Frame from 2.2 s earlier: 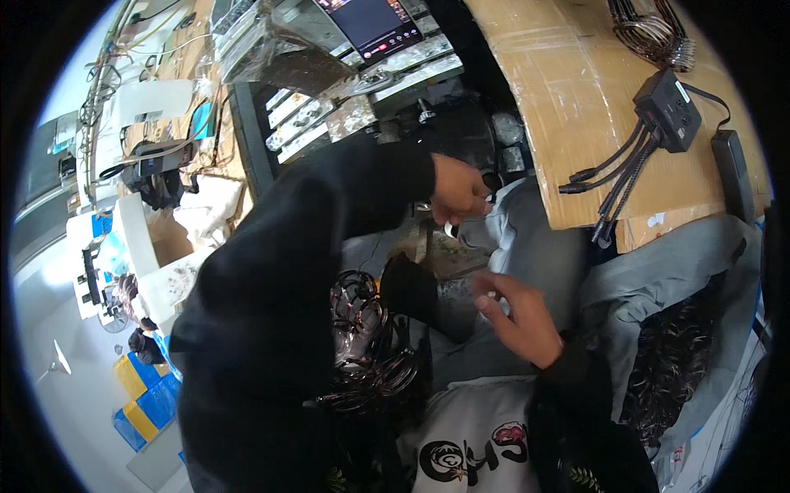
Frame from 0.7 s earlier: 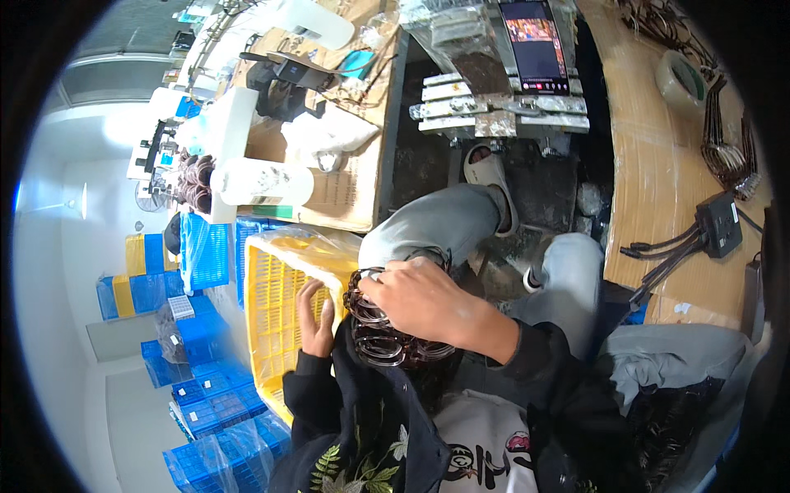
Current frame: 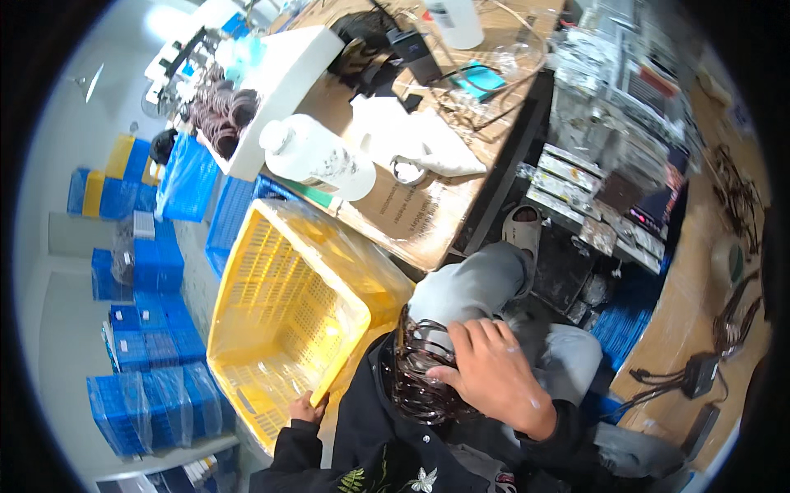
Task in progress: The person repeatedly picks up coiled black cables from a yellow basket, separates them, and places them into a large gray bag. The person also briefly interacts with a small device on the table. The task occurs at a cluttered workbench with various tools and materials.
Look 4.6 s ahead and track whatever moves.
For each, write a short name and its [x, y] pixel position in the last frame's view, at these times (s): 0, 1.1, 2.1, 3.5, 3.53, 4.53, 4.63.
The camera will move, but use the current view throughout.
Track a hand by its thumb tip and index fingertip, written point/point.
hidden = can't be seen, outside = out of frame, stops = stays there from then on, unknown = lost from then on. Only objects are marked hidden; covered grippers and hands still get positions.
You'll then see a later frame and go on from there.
yellow plastic basket: [290, 314] [294, 317] [304, 307] [295, 281] stops
large pile of brown eyeglass frames: [430, 372] [477, 329] [492, 332] [472, 335] stops
brown eyeglass frame: hidden hidden hidden [582, 318] [598, 317] [666, 206] [666, 203]
left hand: [330, 396]/[316, 400] [356, 371]/[345, 373] [389, 380]/[362, 372] [333, 330]/[334, 318] [333, 319]/[334, 306] [484, 286]/[488, 256] [479, 284]/[482, 254]
right hand: [434, 374]/[460, 334] [516, 272]/[538, 256] [553, 268]/[566, 254] [606, 313]/[606, 301] [628, 319]/[629, 307] [673, 195]/[669, 179] [673, 195]/[669, 178]

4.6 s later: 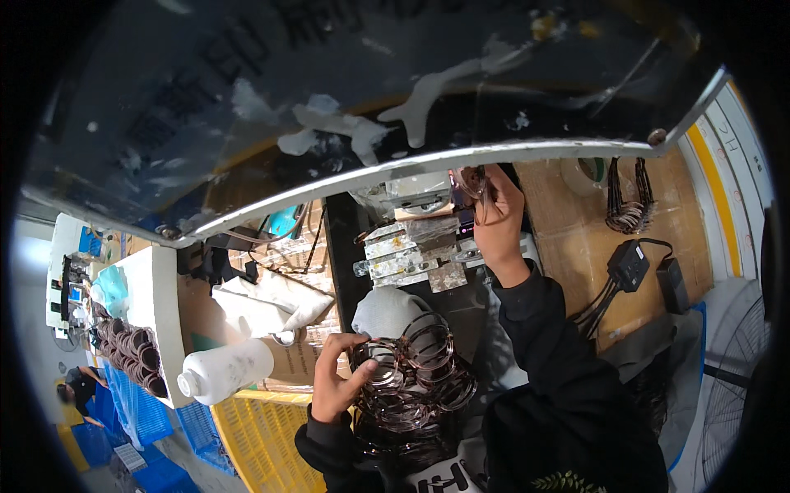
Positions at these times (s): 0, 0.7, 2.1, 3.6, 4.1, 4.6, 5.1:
nested stack of brown eyeglass frames: hidden hidden [295, 349] [305, 310] [293, 322] [291, 338] [274, 330]
brown eyeglass frame: [472, 189] [414, 369] hidden hidden hidden hidden hidden
brown eyeglass frame: hidden hidden hidden [589, 213] [471, 167] hidden hidden
left hand: [377, 363]/[364, 341] [399, 423]/[332, 345] [318, 348]/[283, 312] [370, 342]/[343, 290] [252, 344]/[314, 292] [360, 351]/[316, 295] [309, 328]/[289, 291]
right hand: [473, 176]/[460, 166] [456, 297]/[452, 289] [476, 164]/[465, 153] [536, 211]/[523, 207] [478, 161]/[465, 158] [427, 334]/[421, 313] [543, 271]/[538, 259]

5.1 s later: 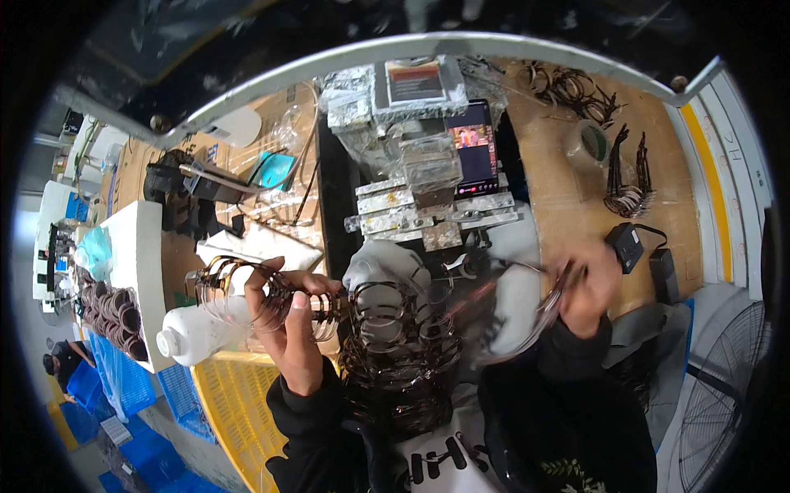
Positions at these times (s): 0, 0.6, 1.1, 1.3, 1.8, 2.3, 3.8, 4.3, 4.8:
nested stack of brown eyeglass frames: [265, 299] [289, 289] [293, 314] [278, 311] [279, 301] [280, 294] [262, 301] [280, 295] [297, 293]
brown eyeglass frame: [525, 302] [485, 137] hidden hidden hidden hidden hidden hidden hidden
brown eyeglass frame: hidden hidden hidden [424, 359] [433, 350] [497, 157] hidden hidden hidden
brown eyeglass frame: hidden hidden hidden hidden hidden hidden [461, 370] [479, 144] [421, 300]
left hand: [303, 297]/[283, 257] [266, 310]/[307, 262] [381, 330]/[315, 262] [323, 317]/[281, 265] [296, 296]/[269, 260] [325, 290]/[293, 261] [295, 295]/[259, 251] [285, 297]/[277, 255] [225, 302]/[314, 248]
right hand: [549, 254]/[545, 241] [487, 134]/[479, 125] [417, 306]/[406, 283] [452, 356]/[454, 335] [468, 350]/[464, 340] [512, 142]/[492, 134] [495, 327]/[497, 324] [481, 126]/[463, 123] [482, 239]/[474, 227]

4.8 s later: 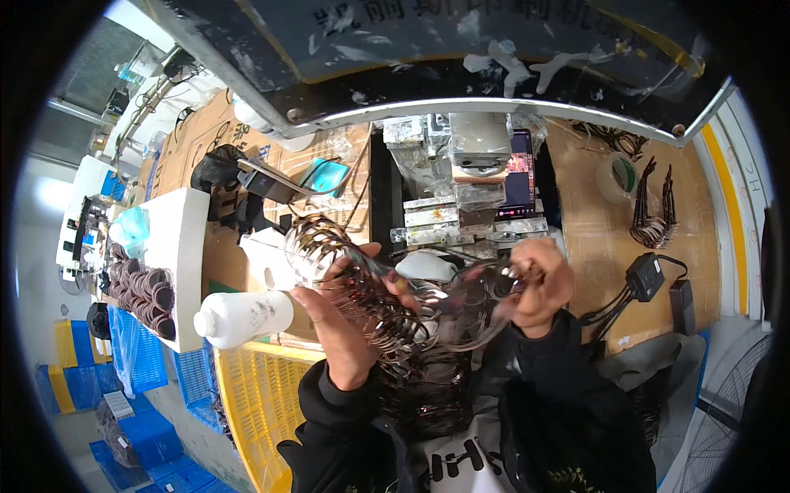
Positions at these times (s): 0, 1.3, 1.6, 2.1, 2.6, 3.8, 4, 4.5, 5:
nested stack of brown eyeglass frames: [355, 286] [679, 188] [656, 210] [663, 206] stops
brown eyeglass frame: hidden hidden hidden hidden hidden [445, 277] [446, 288] [469, 282] [497, 229]
left hand: [282, 288]/[369, 250] [666, 205]/[667, 184] [658, 219]/[654, 192] [634, 289]/[650, 266] [463, 453]/[481, 412] [429, 433]/[390, 390] [370, 423]/[364, 395] [408, 321]/[407, 270] [412, 336]/[408, 286]
right hand: [521, 255]/[515, 244] [628, 332]/[633, 329] [611, 337]/[622, 329] [649, 322]/[651, 315] unknown

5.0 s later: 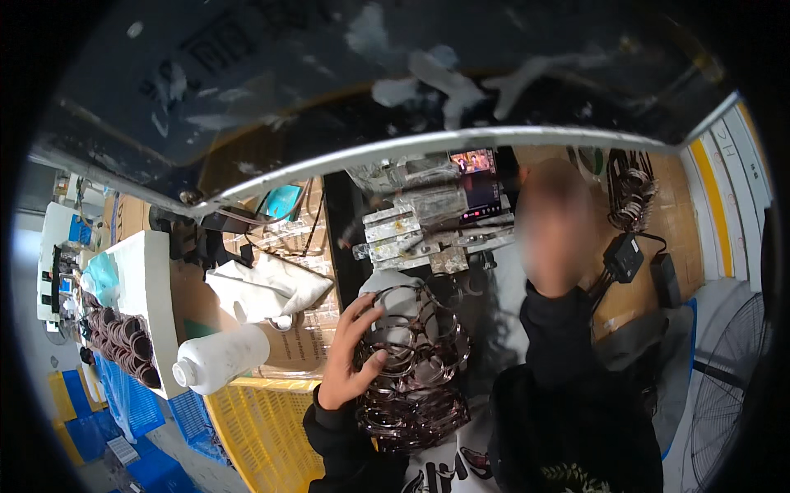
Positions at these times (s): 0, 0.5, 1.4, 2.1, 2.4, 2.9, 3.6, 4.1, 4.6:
nested stack of brown eyeglass frames: hidden hidden [293, 341] [302, 323] [310, 281] [304, 296] [301, 297] [319, 294] [278, 293]
brown eyeglass frame: [462, 236] [483, 177] hidden hidden hidden hidden hidden hidden hidden
brown eyeglass frame: hidden hidden [459, 284] [483, 174] [449, 264] hidden hidden hidden hidden
brown eyeglass frame: hidden hidden hidden hidden hidden [429, 343] [477, 173] hidden hidden
left hand: [388, 357]/[377, 307] [372, 342]/[345, 286] [261, 334]/[271, 269] [268, 317]/[308, 261] [251, 313]/[335, 236] [335, 303]/[316, 249] [291, 309]/[307, 259] [386, 305]/[334, 250] [306, 289]/[281, 259]
right hand: [544, 203]/[539, 180] [485, 160]/[474, 147] [485, 262]/[480, 259] [487, 153]/[473, 145] [483, 223]/[469, 221] [465, 339]/[465, 325] [477, 157]/[463, 153] [428, 298]/[429, 287] [468, 302]/[462, 295]

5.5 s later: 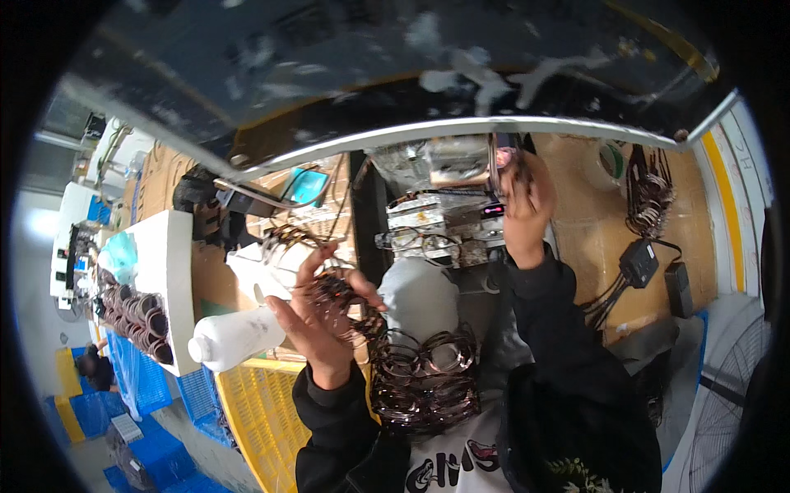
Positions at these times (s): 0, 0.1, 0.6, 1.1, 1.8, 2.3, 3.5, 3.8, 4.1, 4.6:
nested stack of brown eyeglass frames: [327, 286] [330, 281] [322, 297] [310, 297] [328, 296] [323, 296] [291, 301] [316, 301] [317, 300] [325, 275]
brown eyeglass frame: [504, 179] [466, 253] hidden hidden hidden hidden hidden hidden hidden hidden
brown eyeglass frame: [420, 242] [420, 242] [420, 242] [424, 239] [566, 183] [510, 166] hidden hidden hidden hidden
brown eyeglass frame: hidden hidden hidden hidden hidden hidden [474, 334] [512, 170] [512, 167] [378, 277]
left hand: [263, 304]/[327, 244] [261, 315]/[340, 241] [406, 310]/[337, 243] [337, 301]/[313, 253] [359, 303]/[338, 263] [325, 305]/[329, 259] [317, 291]/[285, 263] [292, 294]/[307, 261] [256, 304]/[317, 258] [283, 285]/[353, 253]
right hand: [515, 170]/[504, 156] [506, 213]/[494, 198] [415, 279]/[407, 263] [445, 250]/[449, 242] [543, 186]/[541, 169] [509, 154]/[500, 143] [501, 297]/[497, 287] [516, 160]/[507, 163] [513, 156]/[499, 156] [446, 268]/[449, 259]

